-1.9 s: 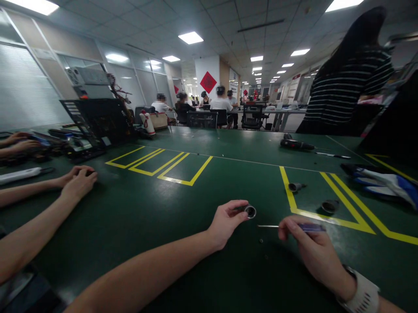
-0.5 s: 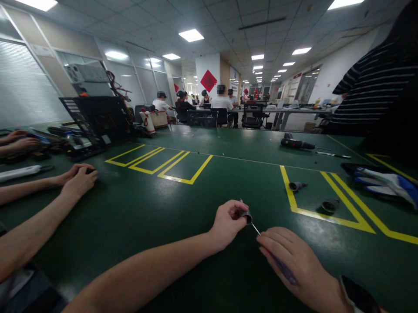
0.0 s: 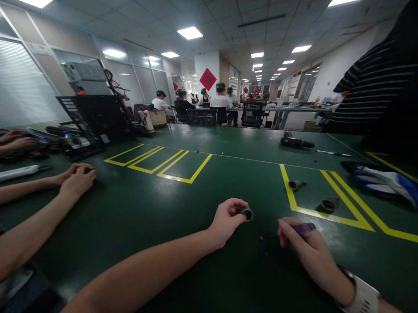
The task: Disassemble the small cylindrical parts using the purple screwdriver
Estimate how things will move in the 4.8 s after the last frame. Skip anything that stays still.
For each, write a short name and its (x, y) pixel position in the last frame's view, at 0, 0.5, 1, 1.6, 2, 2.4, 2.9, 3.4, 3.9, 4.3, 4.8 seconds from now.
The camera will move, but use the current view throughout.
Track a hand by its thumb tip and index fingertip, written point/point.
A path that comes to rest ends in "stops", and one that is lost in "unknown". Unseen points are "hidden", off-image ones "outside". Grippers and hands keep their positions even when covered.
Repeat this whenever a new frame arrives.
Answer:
purple screwdriver: (292, 230) (286, 229) (279, 238) (273, 251) stops
right hand: (280, 222)/(279, 239) (275, 219)/(275, 236) (269, 238)/(258, 230) (265, 248)/(251, 237) (265, 248)/(251, 238) stops

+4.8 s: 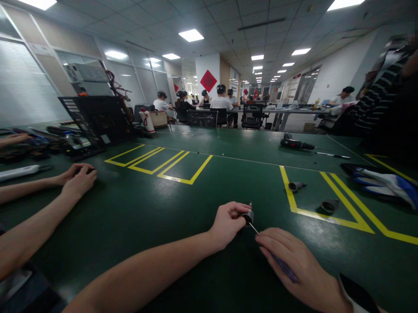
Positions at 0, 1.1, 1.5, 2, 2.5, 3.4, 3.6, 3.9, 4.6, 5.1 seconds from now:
purple screwdriver: (274, 255) (292, 236) (288, 238) (292, 234) (283, 242) (285, 253) (286, 251) (288, 257) (277, 253) (281, 236)
small gray cylindrical part: (248, 216) (246, 217) (249, 213) (252, 211) (252, 216) (251, 218) (248, 218) (247, 220) (245, 226) (245, 227)
left hand: (247, 222)/(249, 213) (246, 217)/(246, 211) (249, 219)/(251, 205) (251, 218)/(252, 204) (254, 222)/(254, 208) (254, 231)/(255, 209) (254, 230)/(255, 208) (258, 233)/(251, 216) (253, 233)/(250, 230) (254, 233)/(250, 231)
right hand: (268, 252)/(253, 241) (280, 225)/(285, 247) (272, 227)/(279, 250) (281, 230)/(272, 231) (272, 241)/(263, 232) (276, 253)/(264, 239) (279, 255)/(267, 244) (283, 262)/(269, 249) (272, 256)/(261, 248) (273, 232)/(267, 239)

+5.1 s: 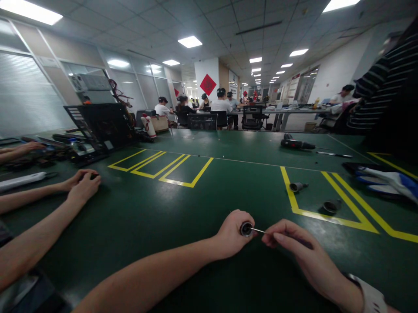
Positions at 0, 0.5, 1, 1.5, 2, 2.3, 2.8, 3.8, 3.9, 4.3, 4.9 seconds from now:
purple screwdriver: (281, 237) (272, 224) (271, 238) (270, 226) (271, 241) (271, 228) (274, 234) (270, 229) (272, 232) (275, 235) (274, 242)
small gray cylindrical part: (246, 229) (242, 224) stops
left hand: (255, 235)/(251, 233) (253, 228)/(247, 228) stops
right hand: (272, 234)/(267, 241) (263, 223)/(259, 231) (263, 240)/(256, 237) (264, 221)/(260, 229) (263, 244)/(256, 243) (265, 223)/(260, 232) (263, 234)/(260, 242) (266, 223)/(261, 233) (266, 227)/(261, 235) (264, 234)/(261, 242) (264, 240)/(258, 240)

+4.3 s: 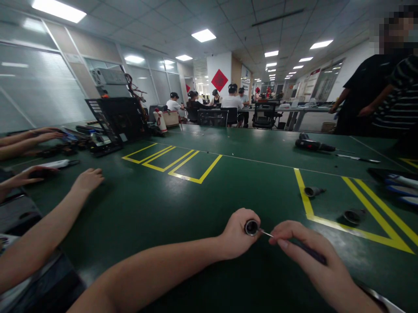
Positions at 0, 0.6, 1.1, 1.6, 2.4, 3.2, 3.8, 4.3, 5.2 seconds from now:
purple screwdriver: (292, 243) (290, 251) (287, 236) (292, 243) (292, 241) (291, 240) (290, 253) (292, 243) (293, 247)
right hand: (279, 240)/(274, 248) (279, 247)/(272, 246) (282, 231)/(275, 239) (279, 240)/(275, 250) (280, 236)/(276, 246) (280, 235)/(275, 245) (279, 249)/(272, 251) (282, 240)/(276, 245) (281, 242)/(275, 246)

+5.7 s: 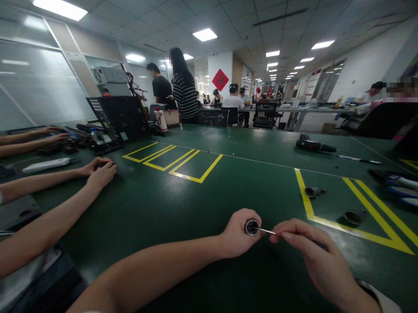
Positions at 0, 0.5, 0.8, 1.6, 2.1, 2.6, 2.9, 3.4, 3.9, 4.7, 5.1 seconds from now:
purple screwdriver: (291, 237) (291, 245) (286, 237) (281, 258) (279, 263) (280, 256) (282, 259) (277, 245) (285, 240) (407, 227) (389, 222)
small gray cylindrical part: (251, 227) (251, 226) (249, 224) (249, 223) (247, 222) (246, 222) (248, 223) (257, 230) (270, 227) (396, 224) (379, 223)
left hand: (266, 234)/(258, 232) (267, 234)/(258, 231) (268, 233)/(257, 229) (264, 227)/(255, 227) (264, 226)/(254, 226) (262, 228)/(255, 227) (264, 229)/(255, 227) (269, 249)/(267, 224) (258, 240)/(266, 207) (265, 247)/(278, 229) (266, 248)/(279, 234)
right hand: (282, 232)/(276, 241) (280, 242)/(272, 245) (280, 232)/(272, 235) (274, 260)/(262, 248) (277, 261)/(261, 254) (276, 259)/(264, 250) (277, 259)/(266, 255) (273, 253)/(262, 246) (279, 241)/(270, 239) (385, 227)/(389, 226) (371, 224)/(374, 220)

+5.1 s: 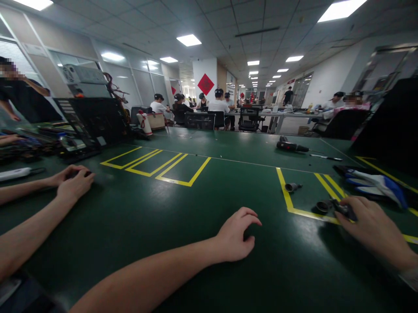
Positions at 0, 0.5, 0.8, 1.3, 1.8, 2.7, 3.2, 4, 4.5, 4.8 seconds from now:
purple screwdriver: (347, 207) (323, 201) (321, 203) (303, 238) (273, 228) (275, 243) (275, 239) (276, 238) (276, 237) (276, 235)
small gray cylindrical part: (323, 207) (320, 205) (317, 208) (295, 245) (255, 230) (246, 223) stops
left hand: (253, 241)/(264, 227) (261, 259)/(268, 253) (262, 294)/(265, 281) (268, 280)/(272, 248) (262, 246)/(262, 222) (253, 238)/(251, 218) stops
right hand: (335, 210)/(337, 206) (317, 203)/(317, 203) (314, 208)/(315, 205) (295, 243)/(293, 244) (262, 233)/(265, 232) (268, 242)/(260, 243) (266, 237)/(259, 238) (267, 236)/(260, 235) (268, 233)/(261, 232) (268, 232)/(260, 232)

